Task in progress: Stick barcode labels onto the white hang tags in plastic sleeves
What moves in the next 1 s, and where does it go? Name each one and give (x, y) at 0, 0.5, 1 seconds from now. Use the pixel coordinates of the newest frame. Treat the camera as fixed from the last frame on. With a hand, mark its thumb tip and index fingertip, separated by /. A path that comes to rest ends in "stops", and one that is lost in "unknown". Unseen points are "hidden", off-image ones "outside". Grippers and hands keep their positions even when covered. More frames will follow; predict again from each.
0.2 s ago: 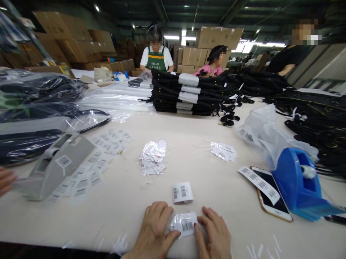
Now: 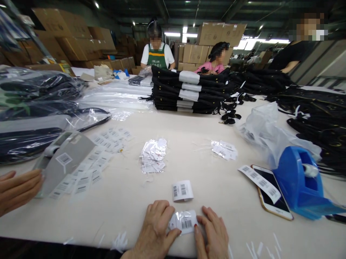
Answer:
white hang tag in plastic sleeve: (184, 222) (180, 222) (188, 231)
left hand: (173, 226)/(176, 216) (173, 226)/(175, 222) (184, 246)/(179, 234)
right hand: (197, 227)/(196, 219) (191, 231)/(190, 221) (193, 226)/(193, 227)

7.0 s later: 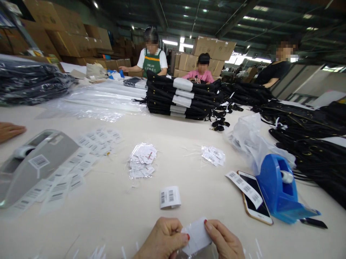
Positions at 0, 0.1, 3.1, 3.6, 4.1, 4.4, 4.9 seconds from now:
curled strip of barcode labels: (170, 197) (170, 197) hidden hidden (184, 222) (179, 227) (177, 224)

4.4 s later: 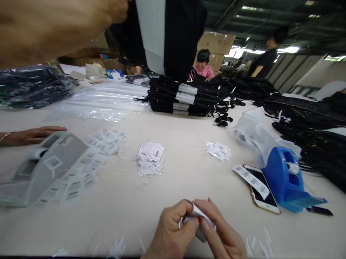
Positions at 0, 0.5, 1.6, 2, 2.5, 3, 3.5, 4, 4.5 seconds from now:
curled strip of barcode labels: (197, 218) (193, 216) (149, 202) (144, 201) stops
barcode label: hidden hidden (201, 234) (200, 242) (205, 257) (207, 258) (200, 219) (211, 217) (206, 217)
left hand: (200, 220)/(199, 228) (197, 224)/(191, 231) (155, 204)/(158, 198) (193, 220)/(186, 232) (202, 236)/(198, 240) (201, 243)/(199, 245) (191, 220)/(194, 221) (193, 232)/(203, 226) (194, 230)/(199, 228)
right hand: (205, 223)/(199, 206) (206, 221)/(198, 208) (208, 236)/(208, 210) (209, 246)/(207, 215) (202, 245)/(202, 214) (201, 253)/(196, 215) (206, 223)/(205, 222) (216, 210)/(217, 217) (208, 212)/(211, 219)

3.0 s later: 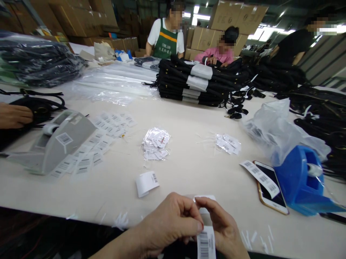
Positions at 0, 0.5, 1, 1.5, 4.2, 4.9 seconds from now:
white hang tag in plastic sleeve: (204, 203) (206, 202) (206, 205) (204, 204) (205, 198) (189, 204)
barcode label: (206, 244) (202, 207) (213, 206) (208, 205) (206, 198) (190, 203)
left hand: (203, 231)/(201, 232) (194, 207)/(196, 208) (194, 217)/(204, 214) (194, 216)/(199, 214) unknown
right hand: (201, 239)/(198, 203) (208, 211)/(207, 210) (220, 201)/(220, 208) (211, 201)/(213, 208) (220, 194)/(220, 183) (197, 214)/(197, 199)

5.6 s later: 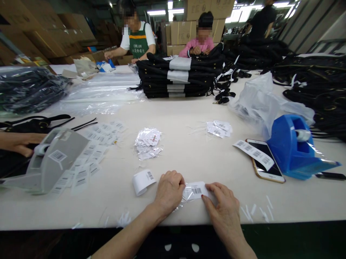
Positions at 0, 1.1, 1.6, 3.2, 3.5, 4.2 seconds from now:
white hang tag in plastic sleeve: (195, 191) (197, 194) (202, 189) (220, 125) hidden hidden
barcode label: (197, 191) (199, 193) (205, 187) hidden hidden hidden
left hand: (179, 183)/(182, 187) (191, 197)/(187, 192) (187, 200)/(183, 210) unknown
right hand: (207, 195)/(206, 188) (200, 188)/(198, 186) (211, 180)/(212, 177) (228, 122)/(228, 123) (236, 138)/(240, 128) (199, 160)/(198, 157)

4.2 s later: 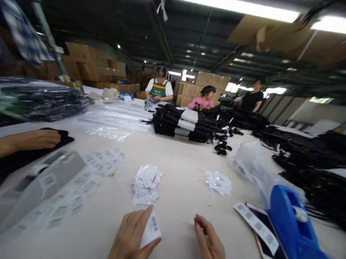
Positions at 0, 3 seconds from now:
right hand: (199, 224)/(197, 217) outside/(228, 234)

